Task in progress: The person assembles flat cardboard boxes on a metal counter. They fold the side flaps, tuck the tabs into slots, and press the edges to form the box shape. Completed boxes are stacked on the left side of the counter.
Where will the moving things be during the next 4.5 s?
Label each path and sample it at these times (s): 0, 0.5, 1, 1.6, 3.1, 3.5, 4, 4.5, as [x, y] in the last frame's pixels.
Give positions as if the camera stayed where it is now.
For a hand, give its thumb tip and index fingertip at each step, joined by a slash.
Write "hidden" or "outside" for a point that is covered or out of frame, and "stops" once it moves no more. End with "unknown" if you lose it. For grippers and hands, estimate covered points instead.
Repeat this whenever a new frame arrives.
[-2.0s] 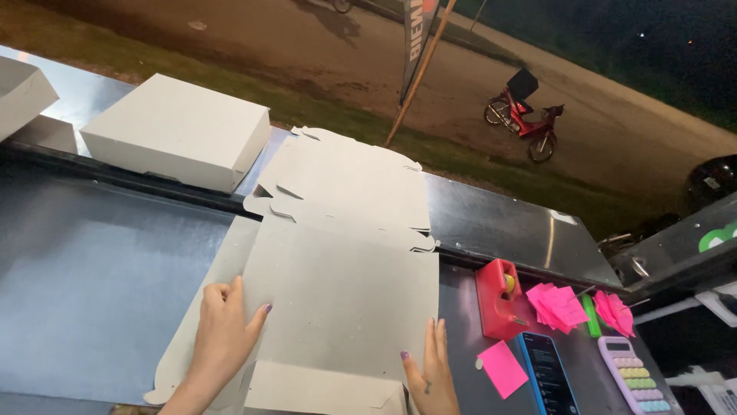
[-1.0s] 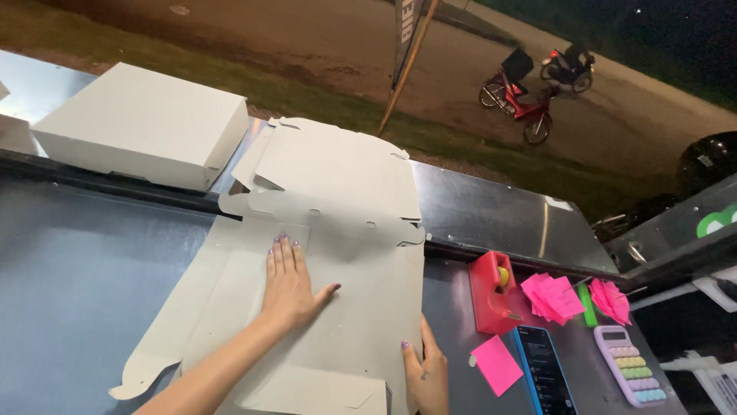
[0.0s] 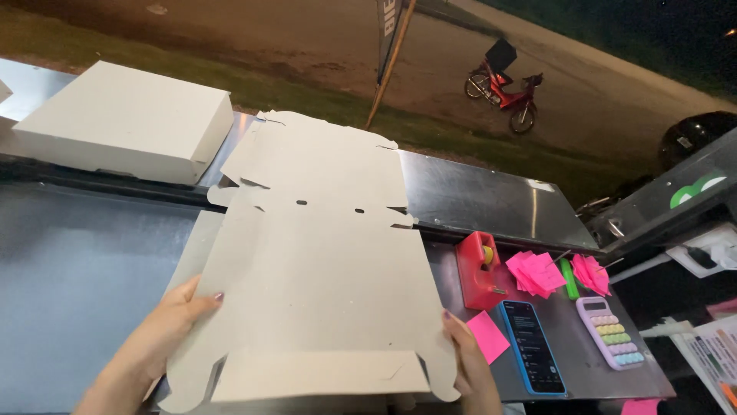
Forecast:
white die-cut cardboard box blank: [322, 248] [308, 245] [307, 243] [308, 252] [337, 271] [325, 283] [315, 267] [315, 264]
left hand: [217, 299]/[229, 278] [342, 361]/[333, 292] [335, 365]/[327, 290] [379, 398]/[392, 367] [214, 304]/[249, 294] [239, 296]/[238, 306] [240, 311]/[230, 320] [232, 305]/[232, 309]
right hand: [436, 323]/[431, 305] [314, 328]/[350, 294] [332, 281]/[360, 252] [390, 348]/[383, 334] [457, 325]/[438, 309] [418, 285]/[423, 284] [291, 317]/[316, 272] [392, 312]/[412, 282]

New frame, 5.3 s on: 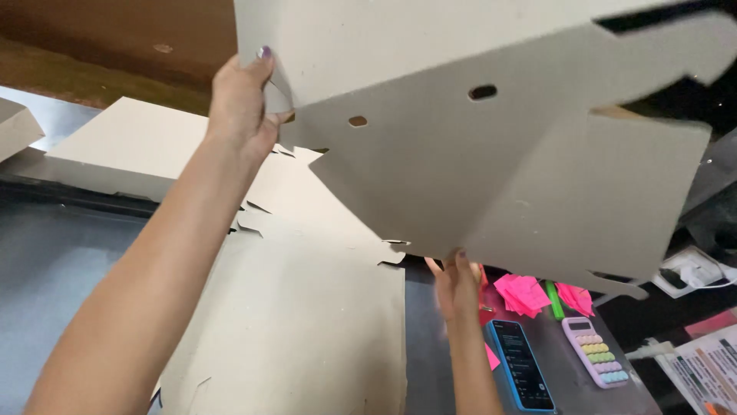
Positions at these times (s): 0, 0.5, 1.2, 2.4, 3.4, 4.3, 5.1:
white die-cut cardboard box blank: [461, 127] [342, 219] [342, 249] [322, 264] [323, 273] [314, 264] [321, 271]
left hand: [267, 51]/[273, 53] [378, 280]/[369, 275] [294, 352]/[317, 324] [287, 374]/[268, 339] [235, 368]/[220, 342] [273, 370]/[247, 319] [250, 328]/[202, 296]
right hand: [462, 253]/[461, 238] [432, 291]/[408, 272] [405, 344]/[382, 329] [326, 373]/[344, 320] [415, 369]/[424, 352] [326, 326]/[358, 284] [402, 333]/[399, 325]

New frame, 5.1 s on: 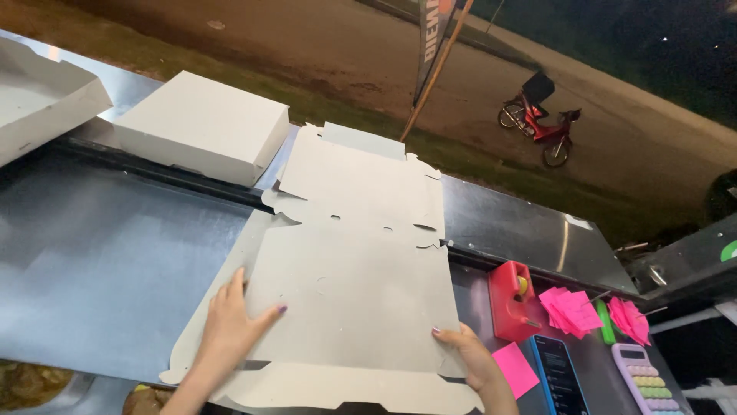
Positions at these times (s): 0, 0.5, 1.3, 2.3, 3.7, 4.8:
white die-cut cardboard box blank: [355, 259] [359, 254] [360, 256] [284, 273] [430, 304] [435, 288]
left hand: [282, 308]/[239, 270] [315, 314]/[296, 269] [309, 359]/[290, 314] [159, 374]/[155, 322] [321, 234]/[342, 174] [319, 242]/[332, 225]
right hand: [433, 333]/[428, 324] [421, 344]/[414, 336] [418, 346]/[410, 332] [401, 330]/[421, 272] [377, 246]/[373, 191] [378, 247]/[379, 209]

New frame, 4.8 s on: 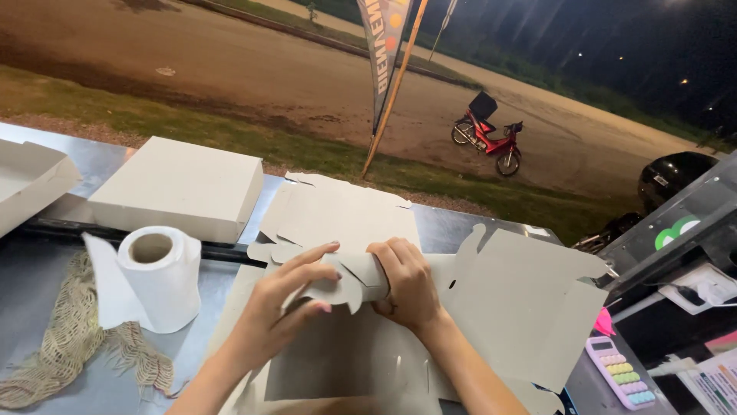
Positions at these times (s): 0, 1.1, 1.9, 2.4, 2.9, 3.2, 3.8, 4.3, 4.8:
white die-cut cardboard box blank: [432, 323] [505, 190] [419, 305] [419, 298] [411, 307] [407, 307] [418, 303] [516, 151] [455, 263]
left hand: [328, 298]/[336, 281] [432, 172]/[424, 139] [522, 330]/[570, 313] [505, 299]/[548, 299] [525, 331]/[562, 318] [526, 369]/[550, 315] [581, 343]/[582, 335] [557, 33]/outside [272, 228]/[284, 218]

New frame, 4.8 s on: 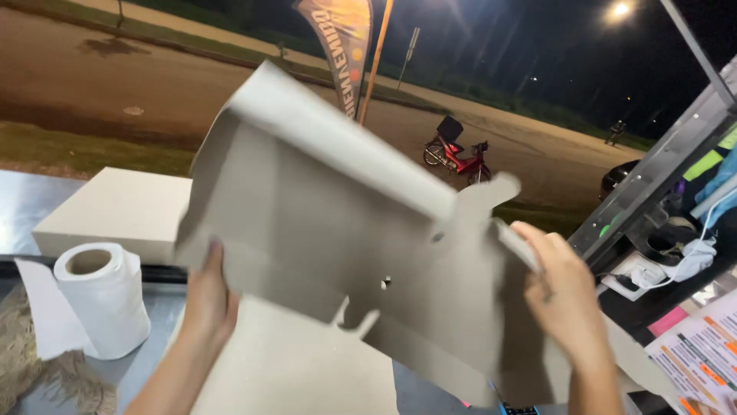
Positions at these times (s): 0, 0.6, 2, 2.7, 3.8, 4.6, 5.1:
white die-cut cardboard box blank: [386, 259] [328, 347] [341, 397] [362, 396] [321, 378] [380, 331] [329, 383]
left hand: [213, 241]/[227, 232] [335, 326]/[322, 265] [350, 331]/[366, 304] [363, 325]/[375, 307] [417, 312]/[449, 295] [361, 213]/[365, 138] [286, 321]/[303, 307]
right hand: [539, 289]/[508, 231] [411, 333]/[396, 279] [405, 332]/[408, 295] [411, 338]/[409, 289] [480, 376]/[495, 327] [404, 233]/[415, 184] [331, 314]/[332, 275]

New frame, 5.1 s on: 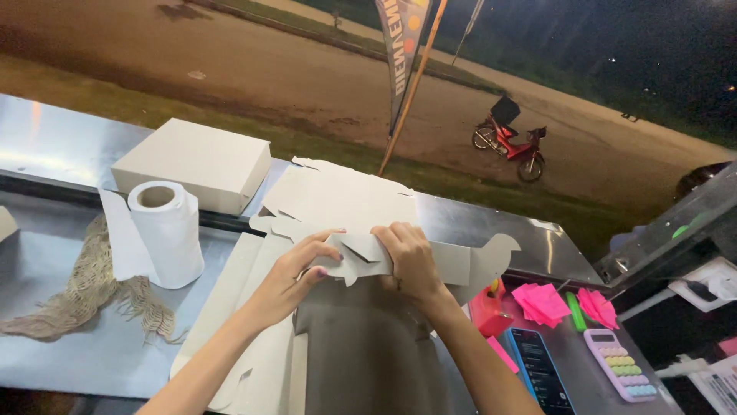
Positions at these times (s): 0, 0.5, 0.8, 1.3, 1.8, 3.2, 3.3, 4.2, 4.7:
white die-cut cardboard box blank: [363, 334] [367, 319] [373, 308] [369, 315] [375, 319] [364, 316] [365, 318] [363, 282] [368, 289]
left hand: [328, 266]/[344, 257] [321, 240]/[325, 213] [321, 202]/[329, 191] [405, 244]/[427, 227] [414, 253]/[424, 228] [425, 247]/[430, 237] [425, 245]/[432, 230] [351, 167]/[358, 133] [158, 246]/[161, 185]
right hand: [369, 272]/[374, 234] [394, 260]/[412, 226] [438, 275]/[441, 253] [467, 273]/[444, 246] [453, 267]/[452, 245] [447, 263]/[436, 259] [449, 264]/[436, 251] [448, 316]/[462, 273] [503, 285]/[464, 267]

